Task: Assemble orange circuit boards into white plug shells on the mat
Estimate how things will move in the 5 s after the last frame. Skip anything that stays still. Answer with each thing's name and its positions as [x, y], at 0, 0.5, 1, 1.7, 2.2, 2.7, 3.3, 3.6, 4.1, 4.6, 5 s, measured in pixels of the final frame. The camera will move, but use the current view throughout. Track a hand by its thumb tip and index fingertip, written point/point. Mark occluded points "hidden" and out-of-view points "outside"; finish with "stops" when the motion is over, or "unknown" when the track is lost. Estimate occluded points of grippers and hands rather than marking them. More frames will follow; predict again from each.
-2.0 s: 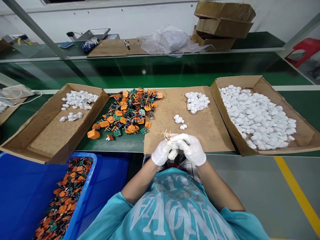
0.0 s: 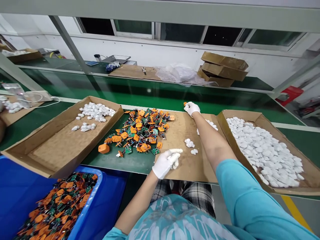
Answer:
orange plug with circuit board: [186, 104] [189, 112] stops
orange plug with circuit board: [159, 145] [159, 145] [159, 145] [159, 145] [159, 145] [159, 145] [159, 145] [158, 146] [163, 145] [179, 157] [175, 154]
white plug shell: [186, 109] [192, 116] stops
white plug shell: hidden hidden hidden hidden hidden [210, 136] [217, 145] [211, 145] [208, 147] [191, 159] [188, 166]
left hand: [181, 153]/[182, 152] [182, 149]/[183, 147] [198, 170]/[195, 170] [193, 169]/[191, 161] [193, 153]/[190, 149] [193, 152]/[193, 149] [164, 148]/[161, 140] [157, 151]/[157, 142] [167, 147]/[163, 140] [183, 158]/[182, 151] [180, 155]/[174, 151]
right hand: [186, 107]/[185, 105] [182, 135]/[183, 135] [189, 160]/[183, 154] [195, 170]/[190, 163] [196, 154]/[194, 152] [210, 135]/[203, 130] [218, 134]/[215, 132] [210, 139]/[210, 136] [206, 149]/[208, 140] [187, 159]/[185, 154] [185, 168]/[183, 163]

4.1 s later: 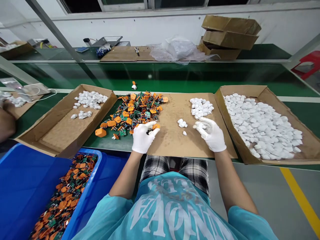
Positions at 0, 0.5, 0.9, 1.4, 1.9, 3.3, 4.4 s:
orange plug with circuit board: [156, 127] [169, 135] [165, 133] [175, 148] [167, 144] [174, 148] [170, 152]
white plug shell: [198, 125] [177, 135] [177, 143] [183, 139] [174, 142] [177, 140] [178, 142]
left hand: [157, 127]/[155, 122] [169, 135]/[171, 130] [166, 132]/[162, 130] [168, 137]/[167, 134] [172, 132]/[174, 132] [176, 143]/[173, 134] [171, 136]/[180, 147]
right hand: [196, 127]/[199, 118] [174, 135]/[172, 131] [173, 144]/[173, 141] [181, 138]/[180, 140] [173, 146]/[171, 140] [180, 141]/[178, 138] [179, 142]/[176, 135]

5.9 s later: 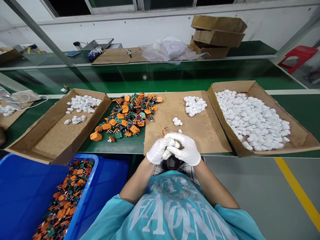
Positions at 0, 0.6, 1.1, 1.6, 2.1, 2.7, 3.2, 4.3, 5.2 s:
orange plug with circuit board: [165, 132] [164, 134] [159, 147] [160, 139] [164, 132] [162, 134] [160, 149] [169, 135] [163, 133]
left hand: [170, 137]/[172, 150] [169, 137]/[179, 145] [173, 140]/[173, 134] [175, 141]/[174, 140] [163, 135]/[173, 152] [165, 139]/[168, 158] [173, 143]/[176, 135] [167, 141]/[171, 156] [166, 138]/[179, 150]
right hand: [168, 147]/[166, 137] [168, 146]/[168, 139] [170, 143]/[172, 134] [170, 147]/[167, 137] [166, 150]/[165, 139] [171, 147]/[167, 141] [172, 145]/[171, 136] [171, 145]/[171, 143] [166, 146]/[165, 139]

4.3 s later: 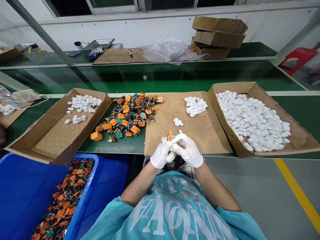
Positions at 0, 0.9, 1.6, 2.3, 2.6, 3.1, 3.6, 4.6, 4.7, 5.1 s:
orange plug with circuit board: [170, 135] [164, 133] [153, 135] [145, 130] [145, 124] [155, 80] [157, 79] [163, 78] stops
white plug shell: hidden hidden hidden hidden hidden [160, 90] [161, 87] [163, 82] stops
left hand: [168, 141]/[172, 156] [167, 138]/[180, 150] [171, 140]/[178, 147] [163, 135]/[171, 148] [173, 140]/[168, 149] [158, 128]/[169, 131] [167, 132]/[172, 133] [174, 138]/[175, 137] [175, 137]/[175, 136] [185, 118]/[188, 113]
right hand: [172, 145]/[172, 143] [167, 146]/[166, 139] [167, 146]/[167, 135] [161, 144]/[158, 136] [162, 142]/[156, 135] [167, 98]/[163, 94] unknown

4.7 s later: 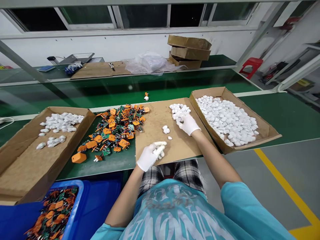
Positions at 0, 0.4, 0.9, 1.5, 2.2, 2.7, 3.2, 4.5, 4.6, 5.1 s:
orange plug with circuit board: [142, 119] [142, 119] [142, 119] [142, 119] [142, 120] [164, 146] [165, 152] [158, 148] [155, 147] [153, 141]
white plug shell: hidden hidden [182, 125] [190, 122] [185, 123] [164, 135] [163, 140] [167, 142] [165, 142] [159, 147]
left hand: [165, 146]/[166, 144] [173, 125]/[174, 119] [175, 126]/[177, 121] [175, 127]/[177, 118] [147, 127]/[149, 126] [161, 135]/[164, 134] [160, 143]/[160, 137] [160, 144]/[166, 149] [161, 147]/[166, 146] [159, 140]/[163, 152]
right hand: [175, 119]/[178, 118] [178, 124]/[179, 122] [178, 124]/[177, 124] [188, 115]/[188, 111] [183, 118]/[181, 116] [163, 138]/[160, 136] [164, 145]/[162, 142] [166, 145]/[162, 136] [165, 145]/[162, 136] [161, 149]/[161, 145]

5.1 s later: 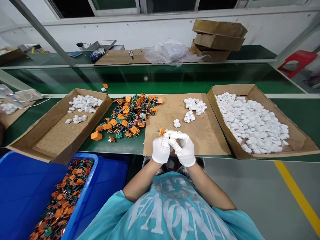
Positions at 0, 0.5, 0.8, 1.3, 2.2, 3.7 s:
right hand: [170, 140]/[170, 137] [168, 144]/[166, 136] [168, 144]/[168, 133] [169, 146]/[168, 135] [167, 145]/[167, 135] [168, 146]/[168, 143]

